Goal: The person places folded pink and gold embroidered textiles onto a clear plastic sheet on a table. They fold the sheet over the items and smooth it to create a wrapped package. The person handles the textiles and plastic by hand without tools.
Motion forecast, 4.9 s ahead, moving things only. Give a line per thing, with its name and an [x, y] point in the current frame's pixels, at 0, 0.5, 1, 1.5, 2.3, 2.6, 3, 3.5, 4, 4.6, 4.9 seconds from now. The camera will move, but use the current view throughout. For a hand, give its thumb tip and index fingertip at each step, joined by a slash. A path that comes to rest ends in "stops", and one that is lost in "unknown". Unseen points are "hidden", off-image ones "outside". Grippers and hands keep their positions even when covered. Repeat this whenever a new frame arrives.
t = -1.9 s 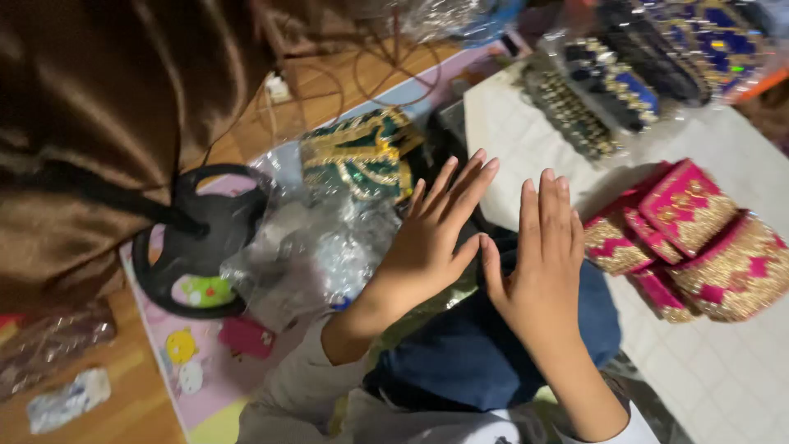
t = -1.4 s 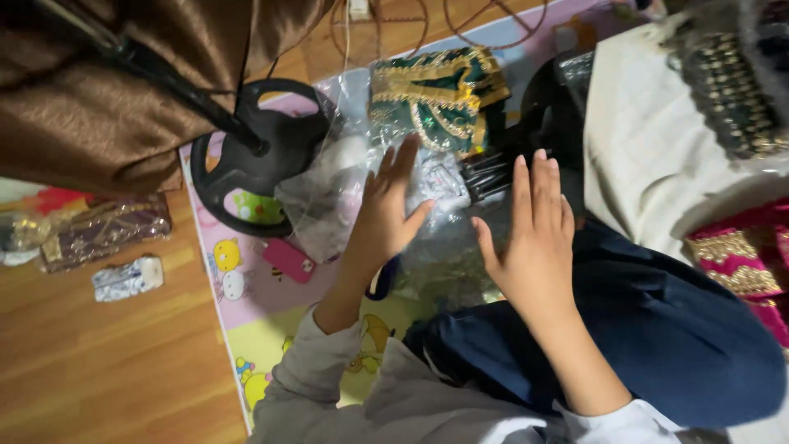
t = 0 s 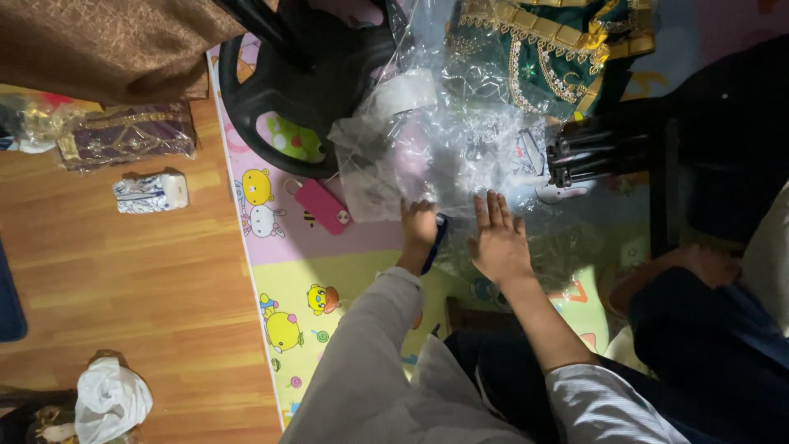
clear plastic bag: [444, 170] [475, 223] [544, 216] [658, 295] hidden hidden hidden hidden outside outside outside
left hand: [434, 219]/[431, 212] [452, 223]/[448, 221] [423, 203]/[420, 195] [595, 215]/[603, 208] unknown
right hand: [470, 239]/[479, 196] [497, 224]/[488, 212] [639, 183]/[639, 172] [742, 258]/[756, 220] unknown

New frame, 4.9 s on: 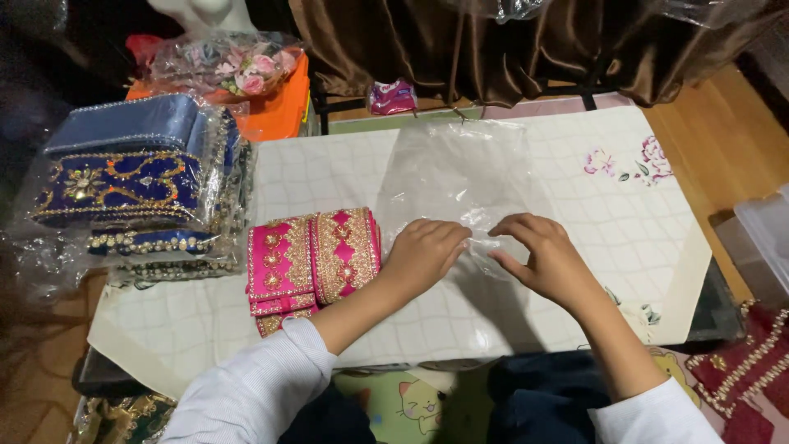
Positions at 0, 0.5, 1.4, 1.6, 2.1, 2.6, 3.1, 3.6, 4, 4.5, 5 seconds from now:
clear plastic bag: [459, 197] [507, 196] [483, 205] [475, 206] [456, 203] [473, 226] [476, 223] [469, 237] [462, 238] [466, 236] [494, 229]
folded pink textile with gold diamond pattern: [344, 253] [344, 253] [344, 253] [344, 253] [344, 253] [344, 253] [344, 253] [344, 253] [347, 250] [338, 246] [369, 260]
left hand: [464, 243]/[468, 233] [492, 255]/[496, 258] [457, 294]/[468, 292] [463, 293]/[459, 276] [448, 231]/[469, 214] [460, 233]/[487, 209] [458, 241]/[462, 217] [402, 266]/[381, 272] [377, 286]/[385, 268] [366, 255]/[388, 245] [402, 279]/[419, 250]
right hand: [494, 257]/[492, 236] [513, 250]/[503, 253] [545, 209]/[534, 208] [514, 219]/[512, 219] [445, 305]/[442, 300] [437, 290]/[450, 249] [446, 265]/[456, 246] [441, 311]/[450, 303] [434, 323]/[444, 297] [438, 281]/[438, 314] [435, 257]/[412, 281]

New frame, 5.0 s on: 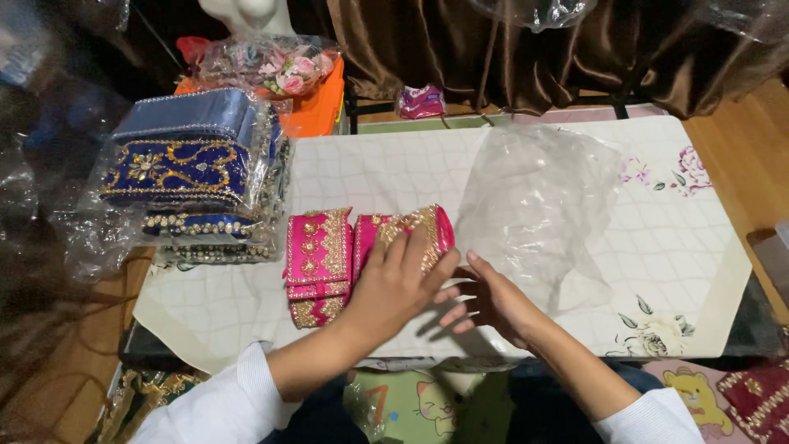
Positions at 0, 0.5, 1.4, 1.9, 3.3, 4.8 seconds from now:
clear plastic bag: [536, 220] [565, 233] [596, 206] [531, 228] [492, 238] [483, 246]
folded pink textile with gold diamond pattern: [413, 244] [492, 329] [591, 341] [543, 284] [489, 246] [449, 202]
left hand: [440, 267]/[459, 238] [505, 389]/[504, 326] [525, 252]/[572, 211] [490, 321]/[546, 290] [489, 332]/[475, 311] [495, 358]/[480, 332]
right hand: [471, 249]/[444, 274] [517, 320]/[501, 326] [621, 347]/[620, 341] [566, 282]/[550, 272] [502, 259]/[503, 279] [470, 220]/[463, 230]

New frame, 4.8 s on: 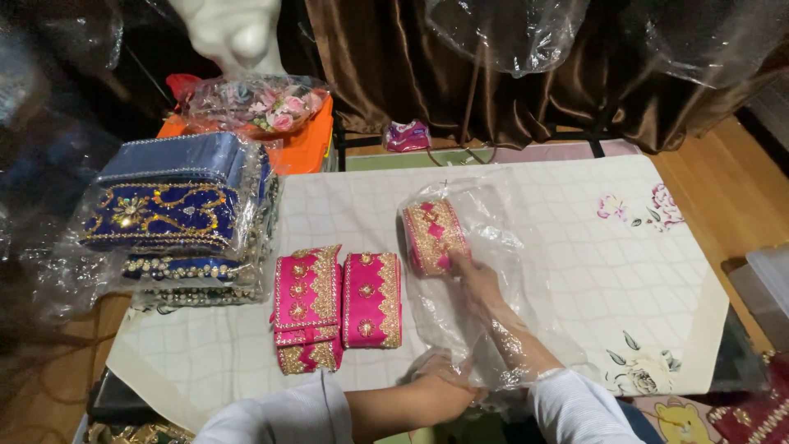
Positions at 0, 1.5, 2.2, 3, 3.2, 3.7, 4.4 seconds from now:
clear plastic bag: [469, 277] [479, 287] [474, 291] [488, 297] stops
folded pink textile with gold medallions: [371, 300] [371, 300] [371, 300] [370, 291] [374, 293] [375, 296] [452, 278]
left hand: [484, 394]/[468, 366] [489, 383]/[521, 339] [446, 354]/[459, 300] [383, 345]/[378, 307] [387, 349]/[383, 311] [386, 339]/[386, 309] [441, 292]/[425, 265]
right hand: [455, 253]/[449, 263] [471, 360]/[463, 330] [442, 334]/[424, 338] [388, 318]/[405, 315] [398, 326]/[390, 332] [396, 317]/[399, 337] [472, 289]/[468, 298]

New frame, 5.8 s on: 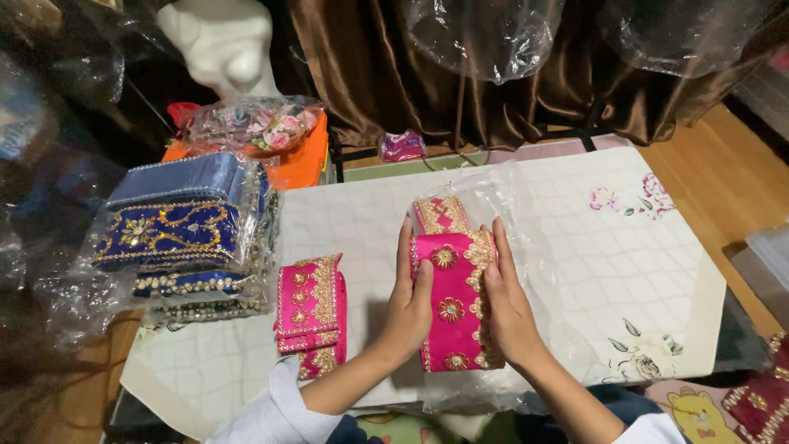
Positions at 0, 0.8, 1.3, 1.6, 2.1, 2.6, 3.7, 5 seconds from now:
clear plastic bag: [512, 253] [512, 253] [512, 253] [493, 289] [519, 276] [519, 277] [501, 272] [485, 295]
folded pink textile with gold medallions: [454, 300] [453, 294] [494, 296] [568, 266] [574, 340] [494, 412] [508, 285] [495, 254]
left hand: [427, 266]/[409, 224] [441, 272]/[410, 231] [481, 319]/[417, 245] [525, 418]/[485, 315] [487, 315]/[495, 300] [474, 292]/[476, 272] [514, 354]/[523, 333] [467, 389]/[474, 366]
right hand: [488, 270]/[494, 224] [478, 287]/[491, 260] [511, 297]/[499, 291] [595, 274]/[565, 271] [603, 328]/[571, 320] [516, 394]/[473, 361] [529, 291]/[534, 289] [497, 296]/[526, 266]

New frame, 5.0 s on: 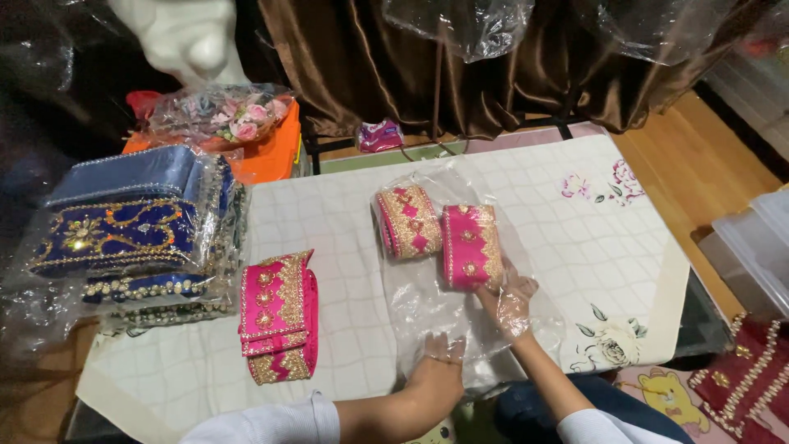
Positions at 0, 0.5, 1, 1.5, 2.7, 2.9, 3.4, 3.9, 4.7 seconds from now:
clear plastic bag: [459, 290] [457, 288] [454, 286] [453, 286] [445, 278] [443, 276] [452, 280] [447, 278] [445, 280]
folded pink textile with gold medallions: [471, 247] [468, 242] [466, 231] [465, 226] [452, 216] stops
left hand: [443, 382]/[450, 358] [442, 387]/[447, 373] [438, 400]/[442, 395] [453, 400]/[449, 387] [459, 380]/[470, 366] [460, 374]/[451, 346] [453, 391]/[444, 386] [405, 388]/[405, 381] [480, 388]/[476, 377]
right hand: [473, 289]/[502, 258] [463, 288]/[495, 237] [480, 270]/[490, 235] [474, 266]/[481, 262] [439, 287]/[434, 256] [437, 287]/[434, 260] [412, 298]/[400, 256] [406, 311]/[400, 279] [432, 331]/[429, 294]

